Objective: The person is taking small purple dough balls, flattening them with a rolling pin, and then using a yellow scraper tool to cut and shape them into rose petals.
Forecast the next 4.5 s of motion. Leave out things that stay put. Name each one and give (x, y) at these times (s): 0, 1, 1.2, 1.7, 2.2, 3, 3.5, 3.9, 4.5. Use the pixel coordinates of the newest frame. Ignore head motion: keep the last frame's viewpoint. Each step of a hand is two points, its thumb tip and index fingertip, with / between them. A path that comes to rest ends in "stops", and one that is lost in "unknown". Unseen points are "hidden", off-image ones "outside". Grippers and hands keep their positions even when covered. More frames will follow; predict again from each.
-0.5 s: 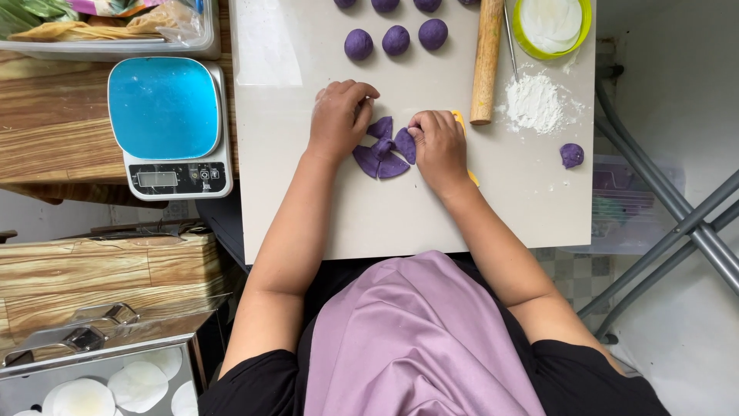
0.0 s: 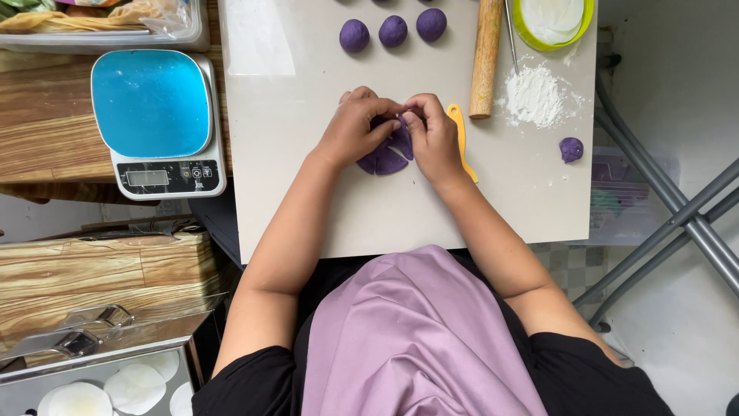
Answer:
left hand: (395, 124)/(402, 118) (384, 123)/(386, 120) (385, 127)/(387, 125) (383, 131)/(386, 120) (381, 126)/(383, 122) (372, 136)/(369, 136) stops
right hand: (407, 111)/(407, 108) (395, 139)/(401, 138) (397, 138)/(402, 139) (388, 142)/(399, 137) (390, 142)/(397, 133) (393, 142)/(394, 132) (402, 137)/(400, 135) (400, 138)/(402, 138) (399, 144)/(405, 148)

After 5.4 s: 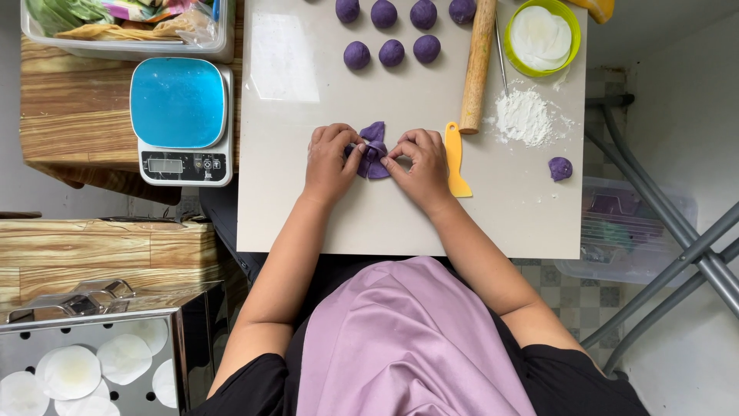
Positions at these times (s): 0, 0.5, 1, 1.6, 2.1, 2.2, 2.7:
left hand: (362, 146)/(360, 147) (363, 151)/(359, 149) (349, 153)/(345, 139) (359, 151)/(347, 142) (358, 141)/(353, 140) (357, 136)/(352, 126) (346, 136)/(346, 122)
right hand: (386, 160)/(393, 161) (388, 163)/(400, 165) (394, 152)/(403, 154) (397, 148)/(405, 152) (397, 147)/(405, 150) (398, 147)/(404, 150) (418, 137)/(421, 135)

